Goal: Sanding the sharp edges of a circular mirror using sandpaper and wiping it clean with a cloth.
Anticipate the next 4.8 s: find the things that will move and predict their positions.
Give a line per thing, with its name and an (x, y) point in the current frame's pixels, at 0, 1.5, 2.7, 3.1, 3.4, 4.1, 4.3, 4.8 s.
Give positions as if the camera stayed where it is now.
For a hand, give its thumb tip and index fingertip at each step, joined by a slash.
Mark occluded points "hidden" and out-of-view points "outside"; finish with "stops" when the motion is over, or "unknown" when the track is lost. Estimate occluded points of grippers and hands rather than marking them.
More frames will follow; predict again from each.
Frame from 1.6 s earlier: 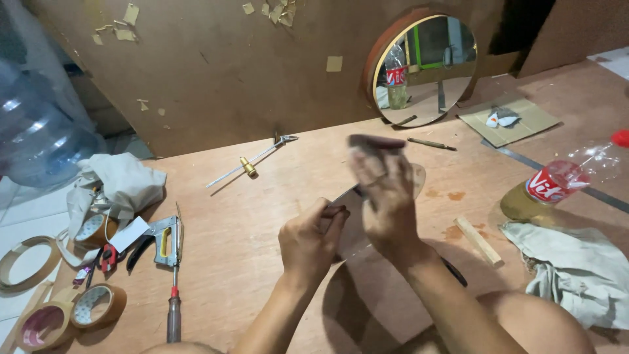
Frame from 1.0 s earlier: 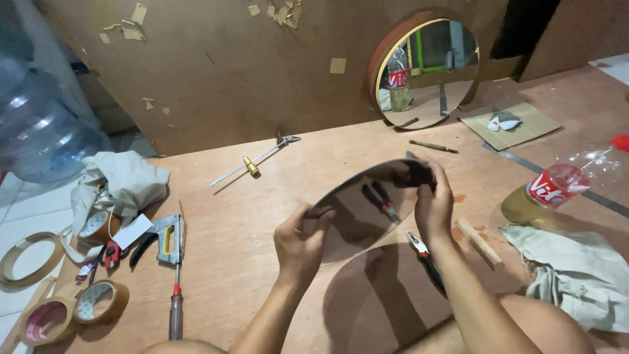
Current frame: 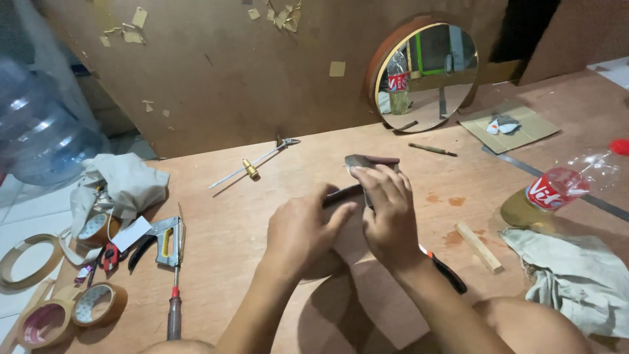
frameless round mirror: (346, 226) (355, 216) (359, 215) (354, 214) (359, 214) (340, 223) (342, 221) (356, 218)
folded maroon sandpaper: (370, 165) (382, 150) (416, 174) (408, 152) (425, 170) (388, 156) (399, 152) (404, 154)
left hand: (349, 212)/(336, 196) (328, 207)/(329, 218) (314, 206)/(312, 221) (317, 207)/(318, 223) (325, 210)/(320, 221) (325, 207)/(326, 203) (326, 207)/(329, 200) (342, 206)/(337, 206)
right hand: (371, 205)/(347, 170) (381, 196)/(362, 158) (414, 191)/(414, 157) (404, 184)/(399, 149) (423, 178)/(412, 162) (391, 194)/(379, 154) (396, 191)/(390, 150) (401, 190)/(398, 145)

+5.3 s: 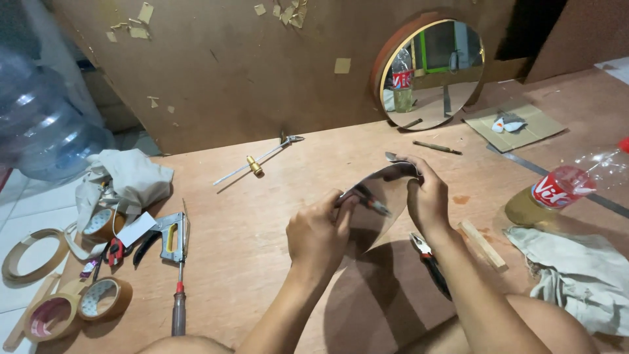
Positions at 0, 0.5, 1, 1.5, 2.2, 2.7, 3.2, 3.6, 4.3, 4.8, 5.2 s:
folded maroon sandpaper: (401, 160) (405, 154) (393, 154) (403, 155) (400, 152) (404, 152) (381, 157) (398, 150) (390, 150) (453, 152) (483, 137)
right hand: (413, 189)/(397, 156) (417, 181)/(402, 154) (389, 176)/(378, 160) (417, 180)/(393, 160) (414, 179)/(391, 159) (410, 182)/(392, 155) (373, 179)/(367, 167) (407, 176)/(386, 154) (403, 173)/(378, 151) (463, 146)/(473, 134) (475, 139)/(475, 127)

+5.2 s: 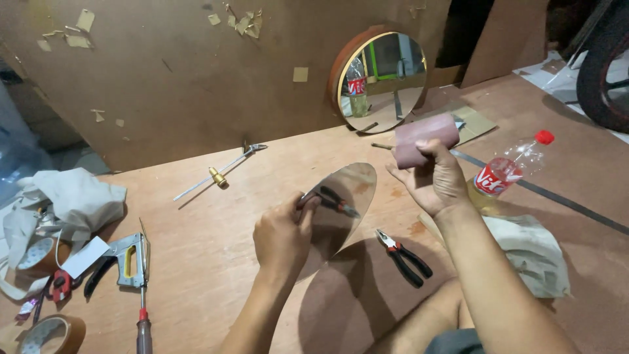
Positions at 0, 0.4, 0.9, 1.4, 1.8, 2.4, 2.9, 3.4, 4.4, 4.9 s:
frameless round mirror: (330, 216) (327, 217) (333, 217) (336, 218) (338, 221) (338, 217) (335, 219) (336, 223) (339, 223) (317, 225)
folded maroon sandpaper: (426, 140) (435, 145) (413, 149) (418, 152) (382, 161) (409, 157) (368, 170) (352, 180) (353, 186) (379, 139)
left hand: (318, 203)/(309, 209) (313, 202)/(308, 209) (316, 203)/(309, 213) (318, 204)/(312, 211) (324, 206)/(317, 214) (323, 208)/(314, 215) (325, 210)/(316, 217) (327, 209)/(319, 216) (329, 211)/(328, 218) (297, 203)/(295, 207)
right hand: (419, 142)/(418, 131) (429, 136)/(436, 143) (437, 132)/(423, 139) (413, 148)/(424, 132) (370, 165)/(373, 152) (408, 159)/(410, 124) (373, 175)/(354, 162) (345, 180)/(336, 170) (343, 188)/(333, 169) (378, 146)/(375, 131)

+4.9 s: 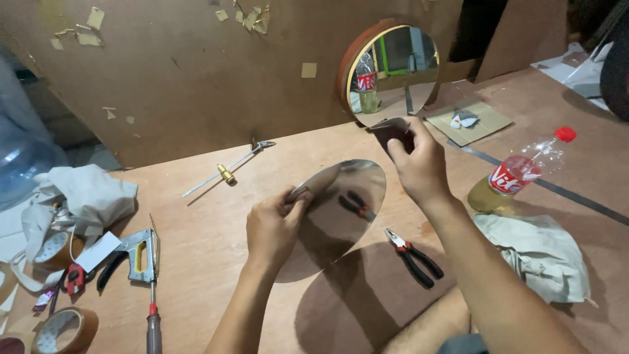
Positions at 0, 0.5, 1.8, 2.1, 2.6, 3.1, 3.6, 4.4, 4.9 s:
frameless round mirror: (329, 220) (328, 218) (326, 209) (332, 213) (331, 215) (336, 217) (333, 219) (325, 220) (311, 222)
folded maroon sandpaper: (393, 134) (349, 163) (422, 162) (360, 164) (304, 178) (315, 175) (339, 121) (315, 139) (313, 155)
left hand: (309, 198)/(307, 202) (307, 196)/(303, 200) (262, 182)/(268, 184) (272, 181)/(277, 185) (275, 181)/(280, 186) (275, 183)/(280, 191) (274, 185)/(277, 189) (282, 181)/(284, 183) (284, 186)/(284, 189)
right hand: (392, 141)/(389, 126) (356, 169)/(336, 161) (420, 165)/(424, 140) (351, 160)/(356, 128) (283, 185)/(274, 147) (306, 167)/(301, 134) (342, 129)/(331, 110) (315, 140)/(305, 128) (319, 160)/(297, 142)

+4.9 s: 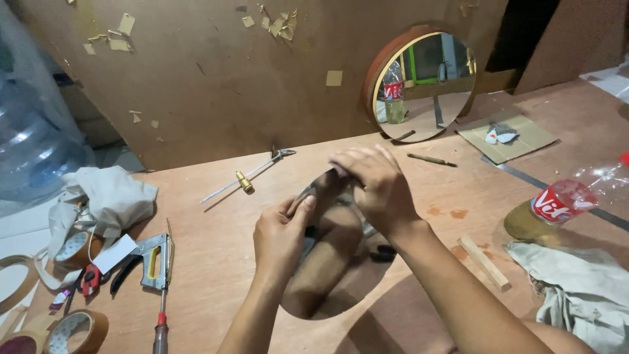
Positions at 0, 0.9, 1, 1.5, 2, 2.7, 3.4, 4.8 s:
frameless round mirror: (339, 241) (345, 241) (347, 243) (348, 246) (369, 242) (385, 238) (385, 240) (388, 245)
folded maroon sandpaper: (344, 169) (372, 171) (358, 181) (346, 189) (391, 179) (419, 178) (402, 188) (375, 216)
left hand: (312, 201)/(311, 203) (330, 207)/(325, 207) (332, 209)/(327, 207) (328, 209)/(324, 210) (351, 215)/(350, 220) (371, 222)/(366, 227) (370, 226)/(367, 226) (369, 227)/(367, 228)
right hand: (350, 174)/(329, 155) (383, 180)/(361, 158) (367, 182)/(342, 166) (356, 191)/(329, 174) (401, 193)/(386, 163) (429, 188)/(407, 170) (411, 191)/(388, 176) (375, 203)/(354, 206)

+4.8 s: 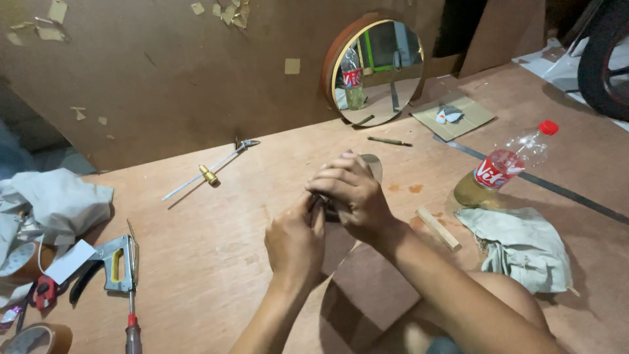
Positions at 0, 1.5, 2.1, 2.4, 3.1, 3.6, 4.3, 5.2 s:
frameless round mirror: (339, 221) (341, 215) (331, 228) (329, 227) (304, 199) (302, 197) (294, 188) (295, 194)
folded maroon sandpaper: (324, 195) (350, 159) (322, 191) (312, 194) (239, 162) (299, 104) (333, 53) (370, 100)
left hand: (321, 206)/(319, 207) (326, 203)/(321, 202) (316, 206)/(312, 212) (313, 209)/(310, 206) (222, 181)/(234, 181) (219, 188)/(232, 187) (198, 184)/(218, 178) (206, 184)/(223, 181)
right hand: (324, 182)/(304, 187) (362, 166)/(335, 156) (328, 187)/(307, 175) (321, 188)/(297, 180) (215, 193)/(202, 157) (265, 130)/(267, 85) (335, 78)/(340, 29) (372, 105)/(338, 111)

